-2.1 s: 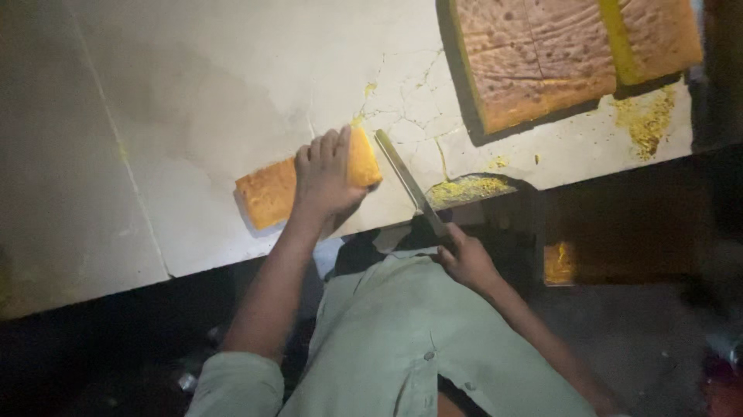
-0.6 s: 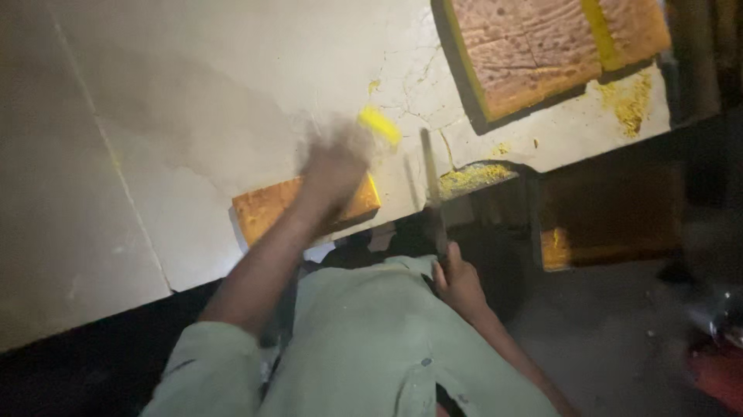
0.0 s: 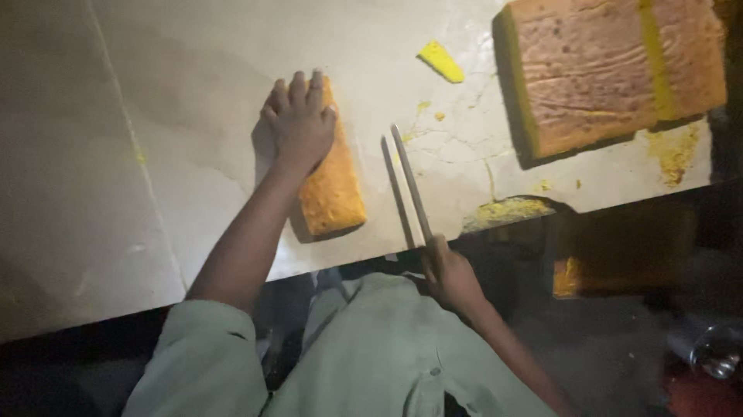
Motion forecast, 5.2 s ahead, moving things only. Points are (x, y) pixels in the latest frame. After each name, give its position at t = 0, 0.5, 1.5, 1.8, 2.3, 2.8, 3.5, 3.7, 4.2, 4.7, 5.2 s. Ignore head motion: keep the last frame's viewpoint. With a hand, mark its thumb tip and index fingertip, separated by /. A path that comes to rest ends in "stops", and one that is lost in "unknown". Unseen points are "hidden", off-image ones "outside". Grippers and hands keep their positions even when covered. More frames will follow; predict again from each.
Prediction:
long knife: (412, 191) (326, 63) (360, 175) (377, 236) (384, 220) outside (433, 173) (426, 212) (394, 154) (407, 174) (425, 230)
orange cake loaf: (322, 156) (327, 158) (319, 158) (319, 153) (254, 66) (221, 31) (356, 220) (342, 226) stops
long yellow cake strip: hidden hidden (347, 127) (354, 133) (373, 100) outside hidden hidden hidden hidden hidden
left hand: (331, 110)/(314, 70) (331, 109)/(324, 75) (346, 188)/(334, 153) (344, 183)/(331, 149) (278, 160)/(280, 134) (273, 58)/outside (382, 244)/(386, 181) (371, 250)/(372, 183) (395, 199)/(388, 180) (403, 208)/(392, 177) (401, 211)/(385, 178)
right hand: (428, 266)/(434, 251) (341, 134)/(351, 121) (381, 249)/(382, 222) (393, 281)/(398, 284) (418, 275)/(428, 259) (501, 73)/(506, 68) (457, 248)/(460, 231) (450, 285)/(448, 260) (411, 240)/(421, 210) (431, 255)/(434, 229) (447, 287)/(448, 292)

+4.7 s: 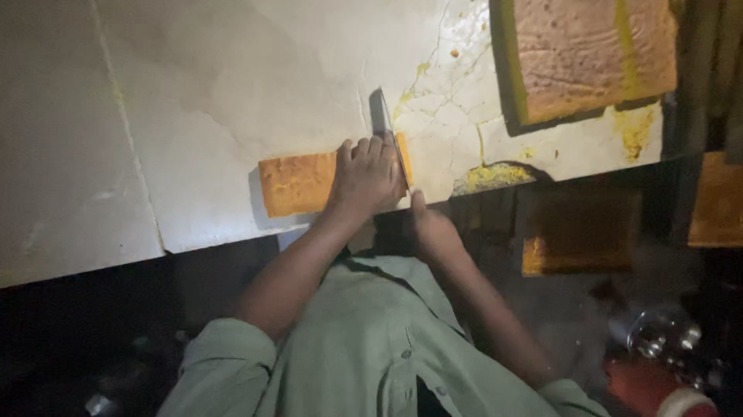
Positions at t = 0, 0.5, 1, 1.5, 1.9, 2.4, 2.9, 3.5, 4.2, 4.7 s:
long knife: (395, 141) (409, 199) (398, 176) (376, 110) (391, 175) (399, 204) (368, 131) (362, 122) (364, 158) (349, 112)
left hand: (395, 165)/(386, 134) (391, 171)/(378, 136) (384, 165)/(373, 128) (379, 158)/(368, 125) (383, 170)/(368, 135) (376, 169)/(363, 133) (371, 167)/(357, 127) (365, 170)/(352, 130) (360, 168)/(345, 132) (348, 160)/(341, 125)
right hand: (415, 223)/(419, 197) (429, 253)/(429, 260) (418, 228)/(420, 250) (385, 209)/(401, 172) (409, 243)/(412, 224) (419, 285)/(421, 251) (381, 227)/(399, 196) (384, 218)/(390, 188) (377, 246)/(387, 212) (361, 209)/(374, 177)

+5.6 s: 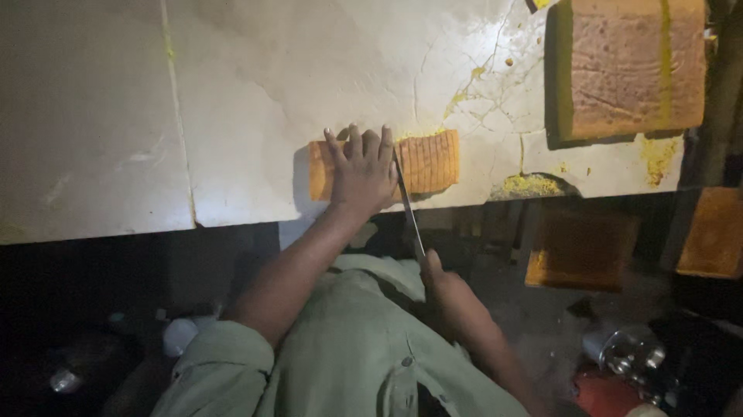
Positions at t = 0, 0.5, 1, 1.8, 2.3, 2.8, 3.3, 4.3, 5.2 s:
long knife: (407, 204) (393, 161) (380, 105) (385, 169) (368, 112) (371, 160) (386, 204) (358, 116) (358, 179)
left hand: (391, 168)/(383, 130) (386, 166)/(378, 125) (373, 158)/(373, 116) (376, 165)/(367, 125) (366, 146)/(364, 105) (367, 160)/(354, 123) (369, 168)/(359, 128) (354, 162)/(347, 122) (349, 165)/(340, 125)
right hand: (414, 268)/(422, 267) (393, 252)/(408, 217) (374, 206)/(397, 175) (396, 245)/(405, 222) (357, 203)/(377, 167) (375, 244)/(391, 217) (396, 268)/(400, 257) (364, 208)/(376, 184) (362, 244)/(369, 228)

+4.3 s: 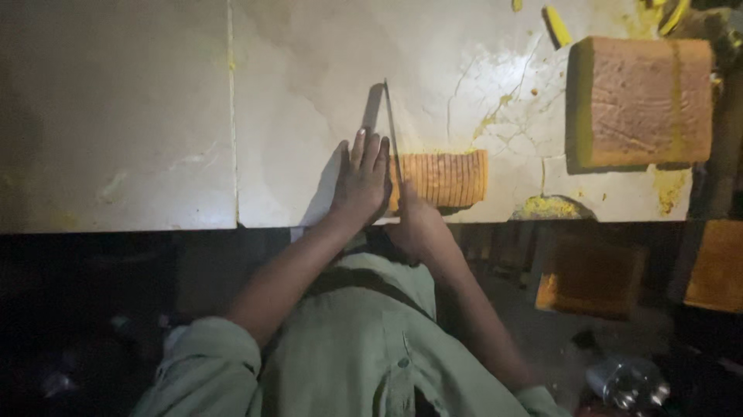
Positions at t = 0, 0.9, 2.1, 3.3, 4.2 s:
long knife: (392, 133) (392, 191) (374, 120) (369, 139) (366, 132)
left hand: (388, 175)/(385, 138) (382, 178)/(378, 141) (373, 171)/(366, 135) (365, 172)/(357, 133) (352, 176)/(341, 141)
right hand: (392, 220)/(405, 198) (393, 253)/(399, 238) (376, 220)/(387, 191) (360, 230)/(377, 192) (356, 225)/(371, 200)

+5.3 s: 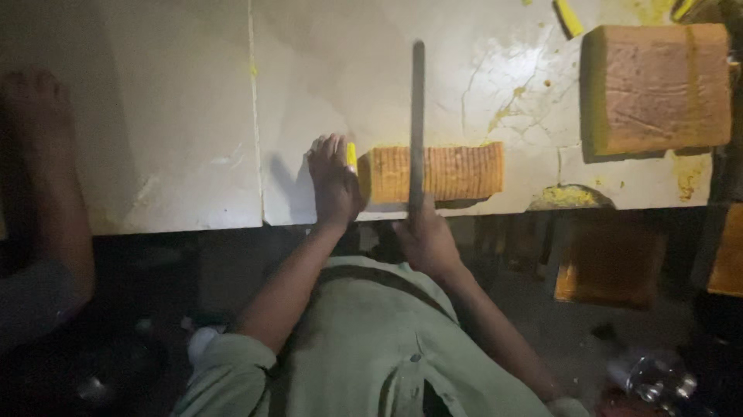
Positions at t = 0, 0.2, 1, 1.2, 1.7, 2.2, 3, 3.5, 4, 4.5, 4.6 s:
long knife: (417, 125) (469, 168) (465, 112) (431, 89) outside (285, 111) (660, 182) (643, 166) (558, 99) (510, 175) (511, 180)
orange cake loaf: (434, 173) (434, 173) (427, 172) (380, 145) outside outside stops
orange cake loaf with dark spots: (628, 90) (628, 90) (628, 90) (628, 90) (628, 90) (628, 90) (628, 90) (628, 90) (515, 141) (479, 165) (468, 160)
small yellow cake trimming: (352, 156) (341, 158) (555, 6) (555, 6) (555, 6) (555, 6) (555, 6) hidden hidden hidden hidden
left hand: (353, 164)/(340, 136) (360, 187)/(360, 154) (387, 210)/(356, 166) (341, 172)/(306, 132) (258, 106)/(227, 80) (263, 101)/(223, 72) (533, 200)/(546, 180) (595, 4)/outside (462, 120)/(445, 89) (488, 194)/(519, 140) (479, 193)/(502, 136)
right hand: (400, 227)/(415, 202) (441, 247)/(456, 226) (474, 182)/(479, 173) (441, 159)/(444, 147) (245, 46)/(230, 15) (350, 143)/(337, 129) (595, 230)/(603, 228) (600, 206)/(600, 204) (545, 181)/(544, 164) (516, 238)/(517, 227) (514, 244)/(521, 225)

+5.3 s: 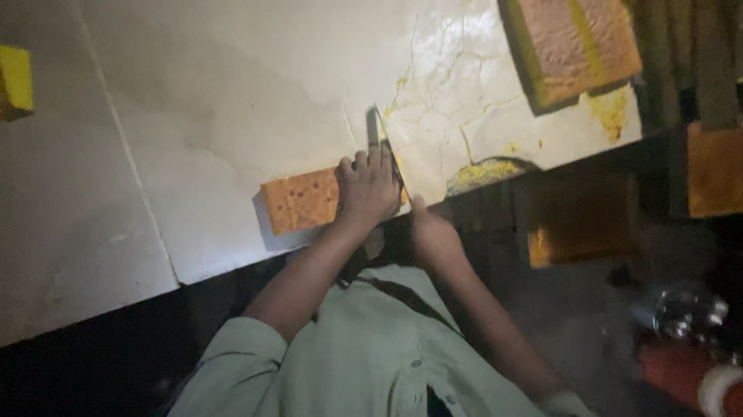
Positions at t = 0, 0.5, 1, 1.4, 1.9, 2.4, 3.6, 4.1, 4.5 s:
long knife: (394, 156) (396, 156) (400, 191) (384, 147) (381, 141) (391, 183) (402, 218) (358, 138) (374, 172)
left hand: (394, 174)/(379, 143) (401, 182)/(393, 147) (382, 174)/(372, 147) (386, 177)/(373, 144) (386, 177)/(371, 142) (384, 178)/(368, 148) (373, 183)/(358, 151) (363, 181)/(350, 151) (368, 182)/(350, 151)
right hand: (419, 228)/(419, 199) (410, 234)/(418, 219) (428, 264)/(428, 236) (405, 225)/(413, 208) (405, 225)/(411, 198) (413, 263)/(418, 225) (419, 305)/(427, 256) (373, 226)/(383, 183) (401, 256)/(403, 218)

